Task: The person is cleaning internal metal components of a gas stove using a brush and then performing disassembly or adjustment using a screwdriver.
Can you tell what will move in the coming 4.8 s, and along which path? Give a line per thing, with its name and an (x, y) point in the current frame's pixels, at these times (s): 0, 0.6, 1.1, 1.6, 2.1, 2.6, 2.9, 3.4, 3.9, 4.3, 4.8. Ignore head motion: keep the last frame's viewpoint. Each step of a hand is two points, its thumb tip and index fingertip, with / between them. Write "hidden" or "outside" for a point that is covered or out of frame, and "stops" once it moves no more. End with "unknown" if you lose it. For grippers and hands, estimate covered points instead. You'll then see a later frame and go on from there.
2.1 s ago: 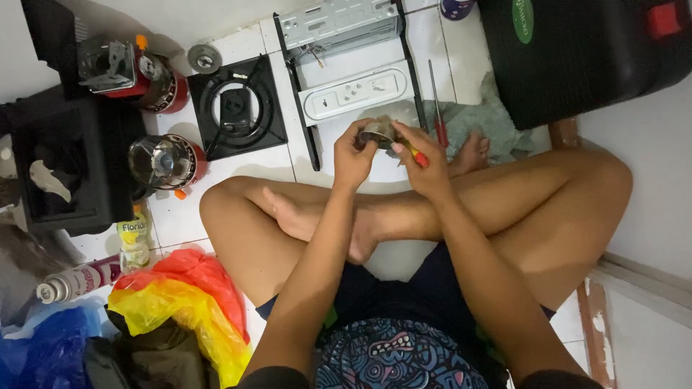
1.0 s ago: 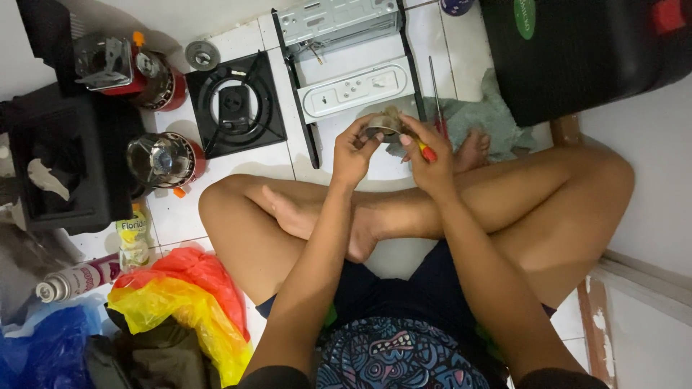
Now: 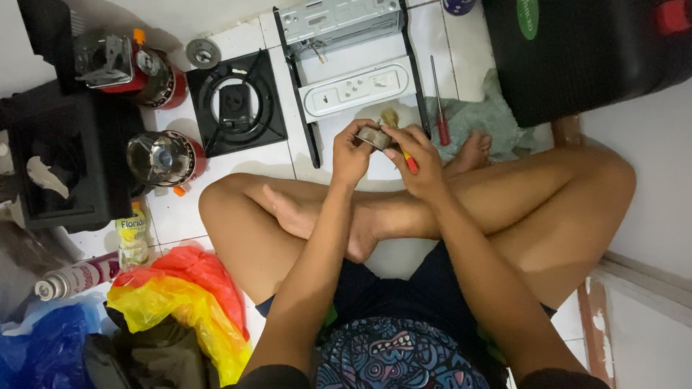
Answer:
yellow and red paintbrush: (403, 148) (399, 149) (418, 134) (430, 133) (420, 138) stops
right hand: (390, 147)/(383, 127) (380, 156)/(383, 127) (402, 137)/(406, 118) (437, 113)/(421, 122) (402, 142)/(402, 135) (401, 143)/(400, 139) (402, 146)/(401, 141) (404, 144)/(403, 139) (401, 145)/(399, 141) (398, 145)/(396, 140) (405, 142)/(401, 139)

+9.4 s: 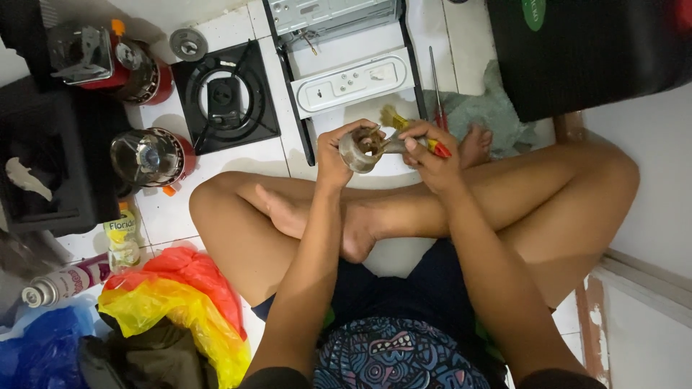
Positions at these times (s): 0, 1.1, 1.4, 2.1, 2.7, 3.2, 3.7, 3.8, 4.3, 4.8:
metal stove burner with tube: (372, 149) (371, 154) (372, 153) (382, 145) (417, 115) (415, 113) (380, 147) stops
yellow and red paintbrush: (417, 133) (417, 133) (418, 134) (425, 130) (448, 126) (449, 126) (431, 129) (427, 130) stops
left hand: (382, 142)/(375, 126) (382, 143)/(376, 132) (382, 142)/(376, 132) (377, 141)/(373, 113) (364, 127)/(363, 122) (361, 125)/(367, 134) (388, 144)/(382, 117) (385, 146)/(382, 124) (389, 153)/(386, 128) (385, 147)/(381, 128)
right hand: (407, 138)/(401, 139) (404, 144)/(401, 144) (405, 142)/(404, 143) (417, 134)/(413, 135) (453, 112)/(442, 122) (452, 112)/(441, 123) (423, 133)/(422, 137) (421, 132)/(419, 136) (423, 125)/(419, 129) (416, 132)/(418, 138)

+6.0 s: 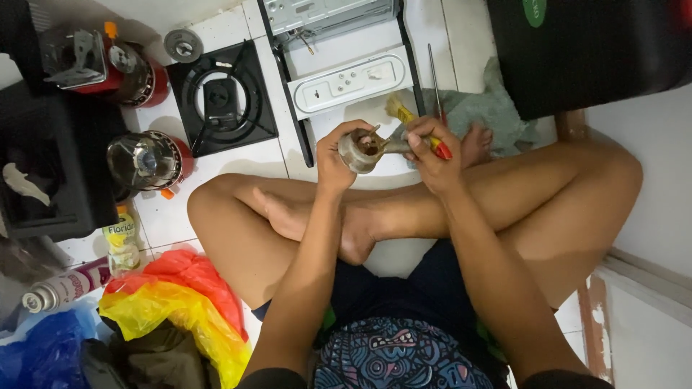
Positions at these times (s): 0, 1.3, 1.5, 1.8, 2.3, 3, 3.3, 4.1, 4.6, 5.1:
left hand: (375, 139)/(372, 127) (375, 139)/(371, 127) (373, 138)/(370, 128) (373, 139)/(369, 128) (378, 135)/(377, 122) (361, 135)/(357, 125) (366, 133)/(363, 124) (370, 136)/(368, 127) (377, 140)/(375, 129) (374, 141)/(372, 131)
right hand: (411, 133)/(414, 140) (412, 132)/(414, 138) (411, 133)/(413, 139) (410, 135)/(412, 140) (415, 132)/(413, 136) (403, 143)/(397, 143) (406, 141)/(401, 141) stops

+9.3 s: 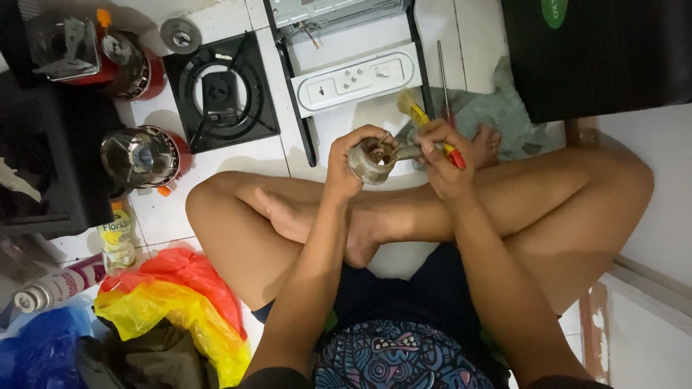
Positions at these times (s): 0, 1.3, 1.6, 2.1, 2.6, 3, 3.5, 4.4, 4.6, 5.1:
metal stove burner with tube: (385, 158) (386, 156) (388, 146) (382, 147) (383, 146) (379, 145) (381, 147) stops
left hand: (388, 148)/(389, 142) (389, 149)/(388, 141) (386, 139)/(386, 121) (385, 138)/(381, 124) (385, 136)/(382, 122) (383, 135)/(378, 124) (386, 138)/(383, 124) (389, 141)/(382, 132) (391, 147)/(386, 131) (385, 142)/(390, 129)

